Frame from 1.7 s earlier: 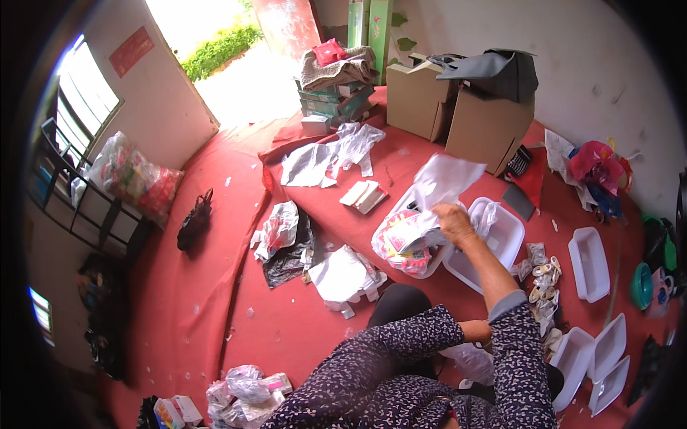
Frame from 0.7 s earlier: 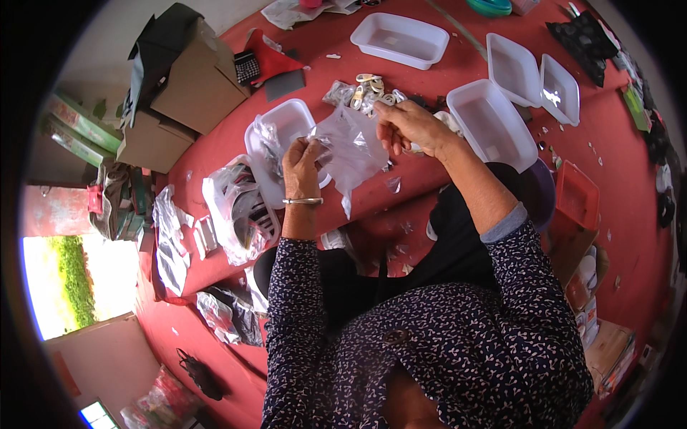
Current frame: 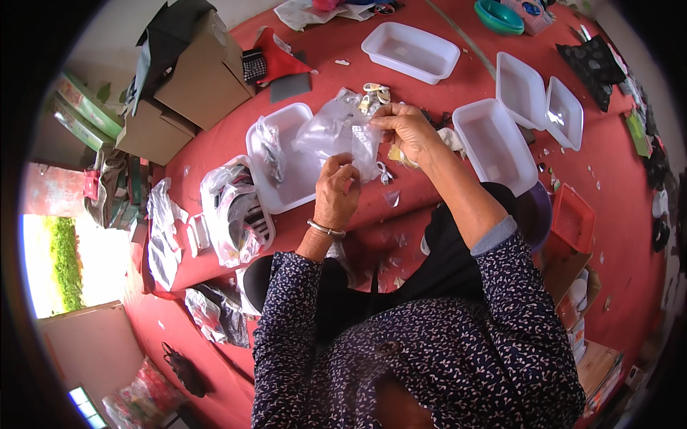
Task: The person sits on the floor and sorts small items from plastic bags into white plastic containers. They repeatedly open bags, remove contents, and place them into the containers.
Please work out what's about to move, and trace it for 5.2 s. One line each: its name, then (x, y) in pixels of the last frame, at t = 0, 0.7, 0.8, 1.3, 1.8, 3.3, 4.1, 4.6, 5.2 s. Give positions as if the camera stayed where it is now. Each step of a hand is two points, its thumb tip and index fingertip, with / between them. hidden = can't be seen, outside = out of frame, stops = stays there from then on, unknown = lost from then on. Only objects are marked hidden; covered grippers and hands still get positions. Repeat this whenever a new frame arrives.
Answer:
clear plastic bag: (339, 135) (346, 127) (345, 130) (317, 136) (340, 167) (362, 185) (353, 155) (346, 168) (345, 183)
left hand: (354, 181)/(355, 175) (332, 153)/(326, 150) (339, 149)/(336, 148) (266, 156)/(269, 148) (310, 139)/(316, 145) (300, 141)/(309, 144) (339, 185)/(299, 137) (311, 179)/(293, 145) (315, 180)/(310, 145)
right hand: (375, 121)/(375, 116) (388, 124)/(383, 115) (382, 131)/(378, 123) (393, 126)/(394, 116) (349, 147)/(341, 124) (351, 151)/(352, 158) (357, 113)/(353, 124) (368, 122)/(368, 125) (357, 121)/(359, 115)

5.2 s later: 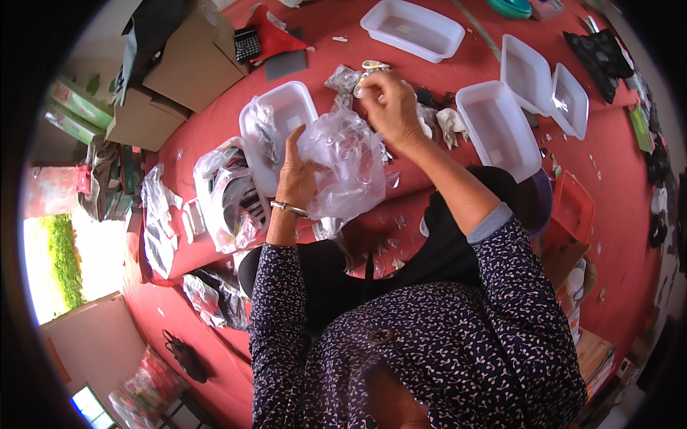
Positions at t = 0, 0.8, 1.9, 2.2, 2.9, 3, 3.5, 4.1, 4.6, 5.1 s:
clear plastic bag: (343, 166) (368, 181) (386, 196) (384, 196) (379, 174) (380, 170) (373, 167) (351, 155) (350, 153) (336, 151)
clear packet of cables: hidden hidden hidden hidden (385, 92) (380, 101) (347, 119) (359, 101) (367, 107) hidden
left hand: (313, 163)/(307, 127) (353, 189)/(343, 159) (370, 198)/(376, 194) (370, 197)/(375, 192) (373, 158)/(365, 152) (372, 150)/(367, 148) (350, 138)/(357, 139) (337, 133)/(343, 131) (327, 147)/(327, 123) (343, 168)/(347, 125)
right hand: (356, 101)/(359, 95) (367, 151)/(378, 151) (382, 100)/(367, 86) (378, 95)/(372, 93) (392, 78)/(393, 85) (380, 85)/(382, 95) (344, 111)/(342, 111) (360, 98)/(360, 98) (368, 97)/(360, 95) (341, 147)/(339, 151)

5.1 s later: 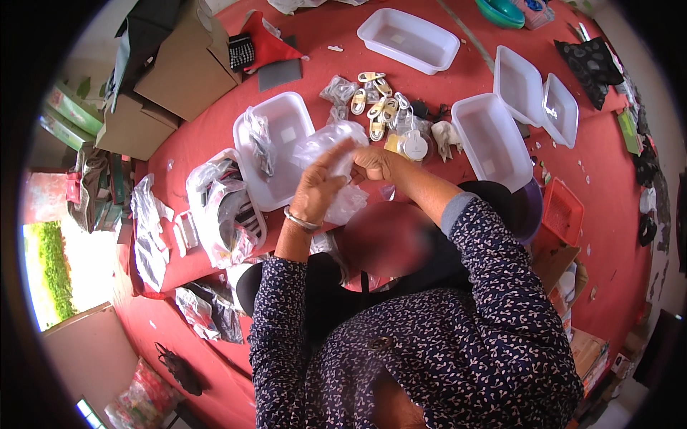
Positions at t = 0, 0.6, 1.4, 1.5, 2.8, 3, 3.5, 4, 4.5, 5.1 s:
clear plastic bag: (335, 166) (354, 162) (348, 165) (351, 163) (368, 185) (362, 186) (359, 195) (356, 199) (354, 194) (352, 184)
small clear packet of cable: (338, 114) (338, 114) (338, 114) (338, 114) (358, 140) (363, 185) hidden hidden hidden hidden
small clear packet of cable: (328, 138) (328, 138) (328, 138) (328, 138) (328, 138) (328, 138) (333, 148) (359, 180) hidden hidden
left hand: (345, 185)/(348, 141) (347, 194)/(335, 178) (338, 197)/(328, 186) (340, 197)/(331, 188) (331, 200)/(325, 188) (333, 201)/(325, 185) (330, 198)/(325, 182) (324, 210)/(322, 207) (371, 236)/(354, 209) (367, 234)/(351, 232)
right hand: (339, 161)/(336, 165) (353, 171)/(359, 171) (373, 189)/(374, 187) (367, 178)/(369, 176) (365, 141)/(370, 147) (362, 185)/(376, 192) (340, 138)/(335, 136) (363, 179)/(367, 185) (358, 157)/(356, 142) (326, 127)/(323, 126)

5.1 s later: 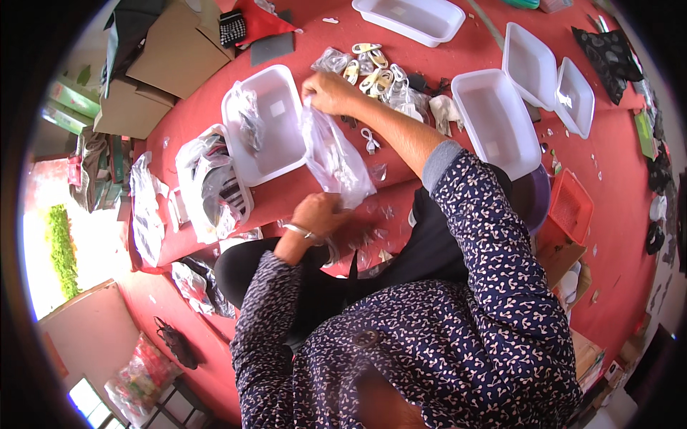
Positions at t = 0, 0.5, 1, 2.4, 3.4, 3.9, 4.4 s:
clear plastic bag: (336, 159) (336, 153) (340, 144) (343, 151) (340, 146) (334, 147) (333, 129)
bunch of coiled white cables with yellow bands: (377, 83) (377, 83) (377, 83) (373, 71) (366, 72) (353, 124) (346, 160)
left hand: (350, 213)/(334, 210) (347, 212)/(337, 207) (348, 199)/(335, 198) (343, 202)/(332, 204) (344, 201)/(335, 202) (351, 179)/(336, 183) (329, 149)/(335, 167)
right hand: (310, 99)/(307, 98) (330, 98)/(323, 95) (367, 140)/(372, 138) (379, 64)/(382, 58) (363, 64)/(360, 66) (348, 115)/(347, 106) (347, 147)/(340, 138)

